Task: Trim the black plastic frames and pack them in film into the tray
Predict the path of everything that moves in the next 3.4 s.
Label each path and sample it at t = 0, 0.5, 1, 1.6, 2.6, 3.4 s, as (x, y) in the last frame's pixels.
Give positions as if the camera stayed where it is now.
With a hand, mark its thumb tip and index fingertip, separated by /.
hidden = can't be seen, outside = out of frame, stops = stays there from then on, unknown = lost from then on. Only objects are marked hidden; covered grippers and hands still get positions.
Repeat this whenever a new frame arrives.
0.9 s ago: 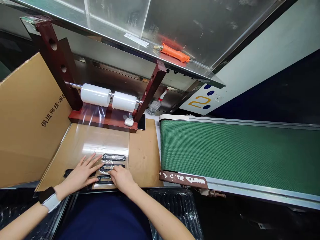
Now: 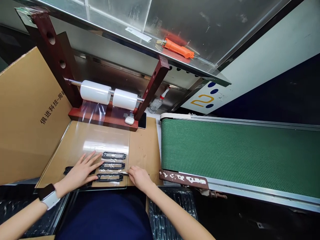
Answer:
silver utility knife: (125, 173) (112, 162) (113, 159) (140, 166) (81, 176) (141, 164)
left hand: (98, 174)/(104, 161) (101, 164)/(105, 154) (100, 165)/(105, 154) (89, 166)/(92, 154) (62, 179)/(69, 165) (61, 186)/(59, 183)
right hand: (130, 175)/(128, 174) (117, 165)/(115, 163) (118, 162)/(116, 161) (140, 168)/(137, 166) (92, 178)/(91, 177) (144, 166)/(143, 160)

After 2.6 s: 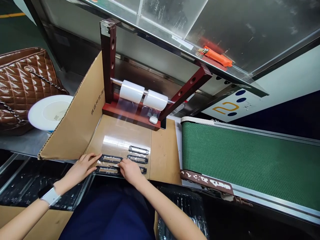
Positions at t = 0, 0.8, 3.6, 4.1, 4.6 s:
silver utility knife: (116, 165) (162, 161) hidden hidden (170, 163)
left hand: (96, 165)/(101, 154) (97, 170)/(92, 168) (47, 175)/(41, 173) (48, 179)/(45, 178) (130, 189)/(130, 187)
right hand: (121, 168)/(119, 167) (165, 165)/(163, 159) unknown

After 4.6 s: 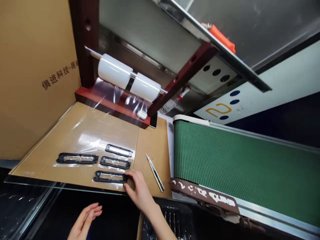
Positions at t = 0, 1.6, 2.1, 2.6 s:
black plastic frame: (110, 177) outside (183, 233) hidden
right hand: (126, 186)/(125, 175) outside (187, 235)/(192, 236) (172, 220)/(171, 214)

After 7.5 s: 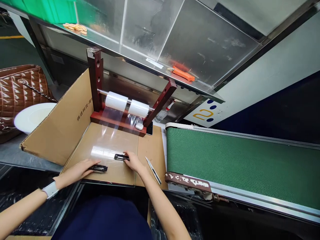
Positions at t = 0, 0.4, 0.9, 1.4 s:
black plastic frame: (97, 168) (92, 177) (89, 175) (89, 175)
black plastic frame: (123, 157) (117, 178) stops
left hand: (93, 170)/(101, 161) (86, 178)/(96, 170) (91, 185)/(97, 179) (78, 190)/(80, 189)
right hand: (126, 160)/(123, 153) (121, 183)/(117, 173) (120, 185)/(117, 174) (105, 184)/(104, 172)

